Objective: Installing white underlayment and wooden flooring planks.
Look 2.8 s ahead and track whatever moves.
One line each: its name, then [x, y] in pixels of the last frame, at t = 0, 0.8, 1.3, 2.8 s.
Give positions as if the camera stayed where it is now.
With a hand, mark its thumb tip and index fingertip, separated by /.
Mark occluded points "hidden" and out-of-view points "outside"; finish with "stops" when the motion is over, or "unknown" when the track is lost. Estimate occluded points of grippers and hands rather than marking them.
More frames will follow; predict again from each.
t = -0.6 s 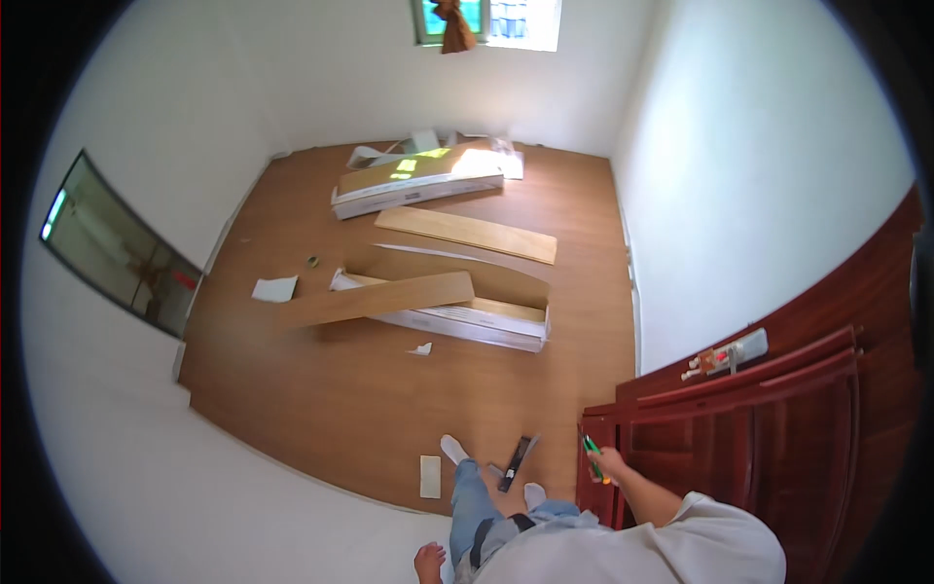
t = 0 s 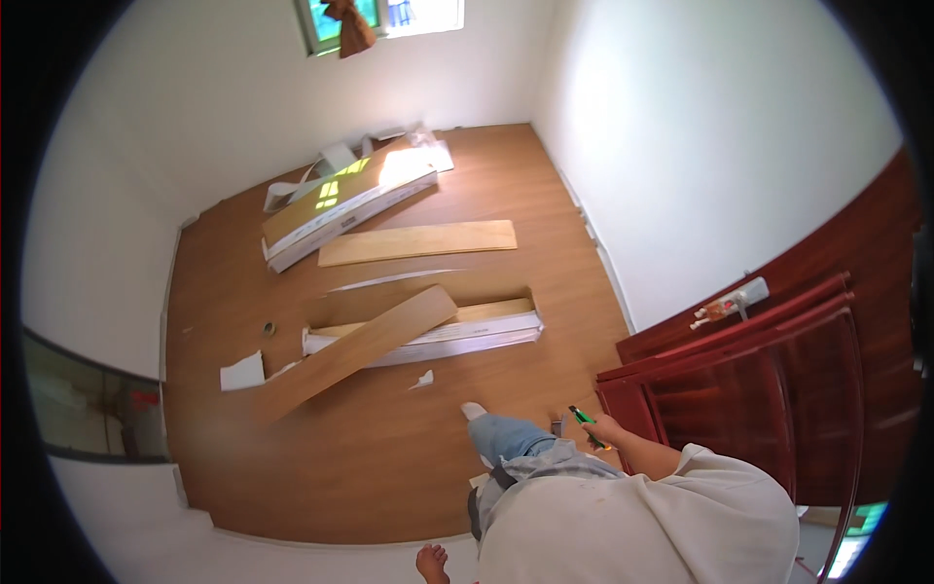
green utility knife: [585, 423] [370, 317] [301, 386] [227, 317]
left hand: [426, 544]/[430, 543] [375, 543]/[383, 541] [247, 525]/[252, 525] [149, 314]/[153, 316]
right hand: [583, 425]/[588, 432] [364, 319]/[375, 327] [299, 390]/[310, 396] [218, 323]/[222, 328]

